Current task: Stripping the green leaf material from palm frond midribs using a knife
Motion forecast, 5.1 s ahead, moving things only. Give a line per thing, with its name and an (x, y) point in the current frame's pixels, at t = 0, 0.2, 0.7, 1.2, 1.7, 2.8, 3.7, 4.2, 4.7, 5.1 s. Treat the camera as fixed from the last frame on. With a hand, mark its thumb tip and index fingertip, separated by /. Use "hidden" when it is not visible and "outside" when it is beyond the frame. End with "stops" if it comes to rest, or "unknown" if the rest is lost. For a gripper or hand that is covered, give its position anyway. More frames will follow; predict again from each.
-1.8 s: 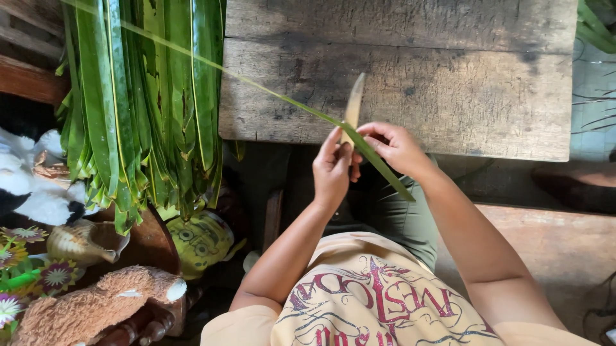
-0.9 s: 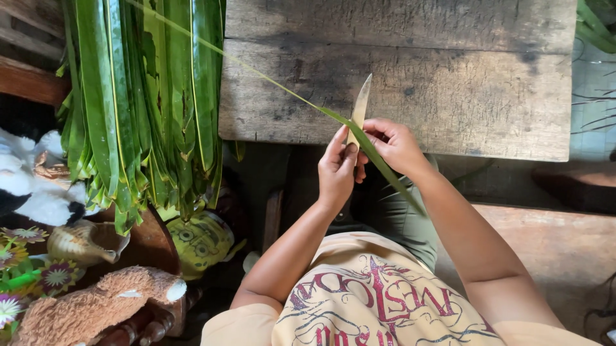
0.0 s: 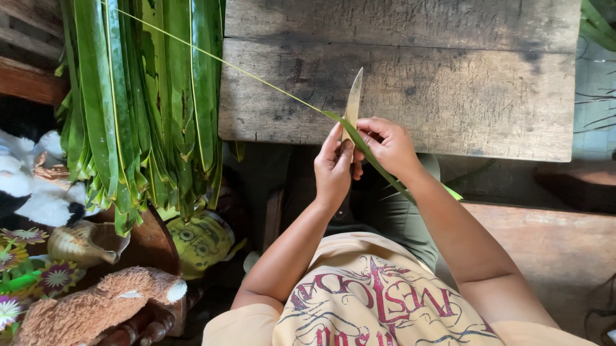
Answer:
knife with black handle: (349, 127) (345, 126) (325, 115) (355, 143) (342, 141) (368, 151) (348, 133) (364, 143) (358, 141) (354, 139)
palm leaflet with thin yellow midrib: (284, 92) (279, 90) (279, 91) (464, 110) (434, 151) (383, 148) (392, 168) (380, 178) (397, 169) (411, 179)
left hand: (349, 144)/(341, 123) (345, 142)/(337, 121) (326, 130)/(315, 109) (351, 159)/(352, 145) (344, 148)/(339, 124) (366, 159)/(364, 134) (347, 145)/(344, 122) (361, 156)/(360, 132) (353, 152)/(333, 116) (351, 149)/(337, 117)
right hand: (356, 134)/(349, 128) (359, 136)/(351, 130) (363, 133)/(359, 130) (482, 92)/(488, 90) (477, 156)/(483, 156) (378, 154)/(373, 150) (385, 159)/(380, 158) (370, 156)/(368, 150) (382, 162)/(377, 160) (385, 162)/(379, 162)

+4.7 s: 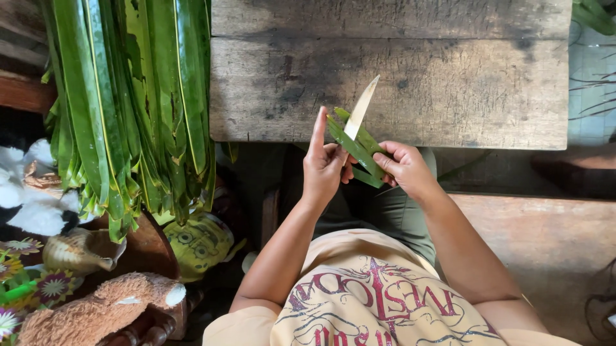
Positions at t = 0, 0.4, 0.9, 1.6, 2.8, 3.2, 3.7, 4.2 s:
knife with black handle: (348, 136) (344, 134) (338, 137) (356, 148) (361, 148) (340, 131) (354, 139) (332, 129)
palm leaflet with thin yellow midrib: (390, 163) (403, 173) (423, 177) (400, 159) (384, 164) (388, 167) (392, 167) (392, 171)
left hand: (344, 148)/(322, 112) (342, 145)/(326, 113) (338, 145)/(321, 114) (354, 154)/(345, 122) (358, 156)/(360, 133) (339, 141)/(344, 137) (351, 148)/(356, 145) (332, 139)/(337, 132)
right hand: (375, 156)/(370, 155) (377, 156)/(372, 157) (388, 152)/(384, 151) (382, 151)/(377, 149) (374, 150)/(371, 151) (373, 157)/(369, 157) (365, 149)/(359, 145) (368, 155)/(361, 151)

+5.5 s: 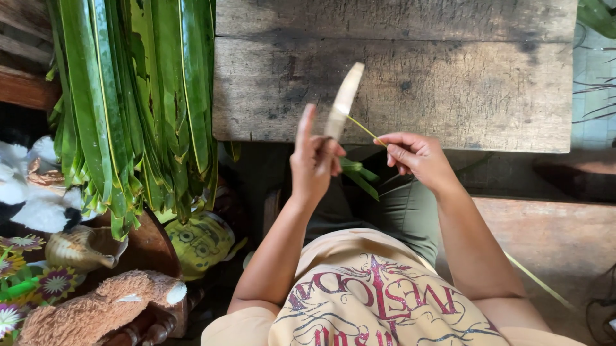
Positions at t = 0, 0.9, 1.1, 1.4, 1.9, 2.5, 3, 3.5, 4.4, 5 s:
knife with black handle: (333, 133) (367, 159) (357, 152) (366, 159) (336, 141) (358, 156) (359, 156) (348, 152) (356, 155) (352, 152)
palm leaflet with thin yellow midrib: (443, 195) (415, 177) (415, 179) (414, 178) (416, 185) (416, 182) (416, 181) (423, 189) (431, 195) (446, 204)
left hand: (333, 142)/(307, 109) (367, 163)/(367, 136) (356, 156)/(353, 129) (366, 163)/(364, 135) (336, 143)/(325, 114) (358, 158)/(357, 132) (359, 157)/(354, 131) (350, 150)/(344, 122) (358, 156)/(352, 127) (354, 153)/(350, 126)
right hand: (388, 148)/(381, 139) (383, 151)/(380, 144) (381, 150)/(378, 145) (378, 149)/(376, 145) (382, 154)/(379, 151) (378, 152)/(375, 147) (378, 151)/(375, 145) (371, 144)/(367, 139) (372, 146)/(367, 139) (370, 149)/(366, 144)

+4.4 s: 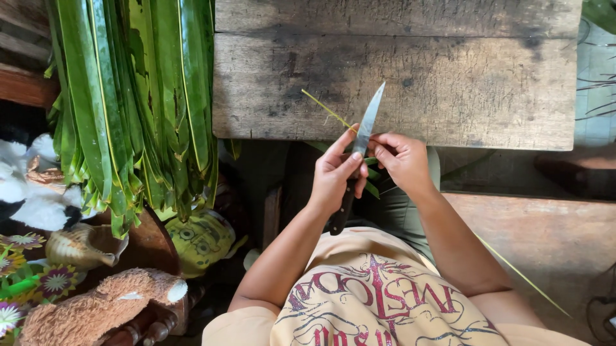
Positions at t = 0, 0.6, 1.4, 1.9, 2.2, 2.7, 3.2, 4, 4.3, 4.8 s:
knife with black handle: (358, 154) (354, 151) (340, 142) (357, 155) (368, 161) (363, 158) (346, 149) (347, 148) (344, 146) (359, 161)
palm leaflet with thin yellow midrib: (433, 195) (449, 204) (443, 195) (455, 204) (444, 192) (459, 201) (459, 203) (456, 214) (459, 221) (444, 204)
left hand: (359, 155)/(354, 126) (356, 152)/(352, 125) (342, 144)/(335, 120) (358, 157)/(347, 124) (370, 162)/(366, 131) (365, 158)/(361, 128) (348, 149)/(343, 125) (349, 148)/(343, 124) (344, 148)/(338, 124) (360, 164)/(345, 127)
right hand: (374, 145)/(369, 138) (372, 148)/(367, 143) (375, 153)/(372, 150) (381, 145)/(381, 141) (379, 145)/(381, 143) (379, 146)/(380, 144) (375, 147)/(375, 144) (374, 152)/(371, 147) (368, 151)/(366, 148) (373, 150)/(373, 147)

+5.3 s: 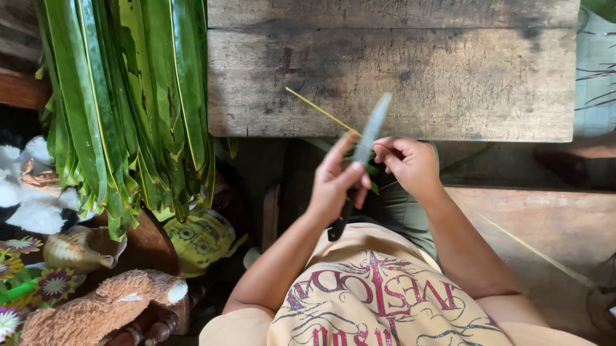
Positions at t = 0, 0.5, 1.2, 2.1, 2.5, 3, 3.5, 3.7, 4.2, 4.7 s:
knife with black handle: (359, 163) (347, 156) (361, 167) (361, 166) (348, 159) (338, 154) (319, 151) (349, 160) (361, 164) (348, 156)
palm leaflet with thin yellow midrib: (441, 188) (443, 186) (436, 179) (430, 180) (440, 186) (441, 184) (449, 188) (447, 186) (390, 150) (392, 151)
left hand: (359, 166)/(351, 133) (347, 156)/(340, 126) (364, 166)/(358, 134) (362, 167)/(353, 134) (349, 160)/(343, 132) (338, 155)/(329, 129) (320, 149)/(299, 124) (350, 163)/(330, 130) (362, 163)/(352, 130) (347, 156)/(339, 128)

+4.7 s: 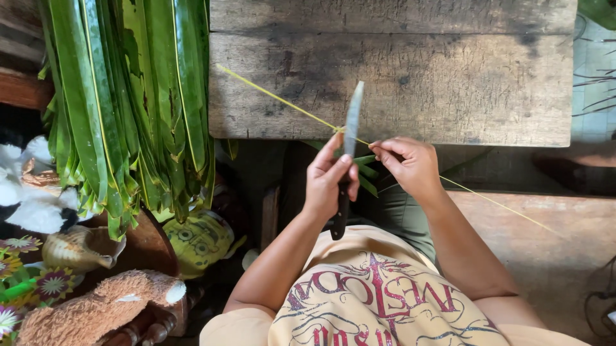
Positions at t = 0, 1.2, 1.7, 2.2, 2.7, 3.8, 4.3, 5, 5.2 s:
knife with black handle: (347, 159) (368, 171) (351, 162) (350, 160) (347, 158) (347, 156) (322, 146) (336, 152) (357, 164)
palm leaflet with thin yellow midrib: (392, 154) (401, 154) (413, 158) (418, 160) (404, 160) (388, 161) (394, 165) (370, 147) (346, 128)
left hand: (347, 158)/(339, 131) (369, 170)/(362, 136) (351, 160)/(343, 132) (350, 159)/(343, 132) (346, 157)/(337, 131) (347, 158)/(339, 134) (321, 148)/(308, 126) (335, 155)/(321, 126) (357, 165)/(348, 131)

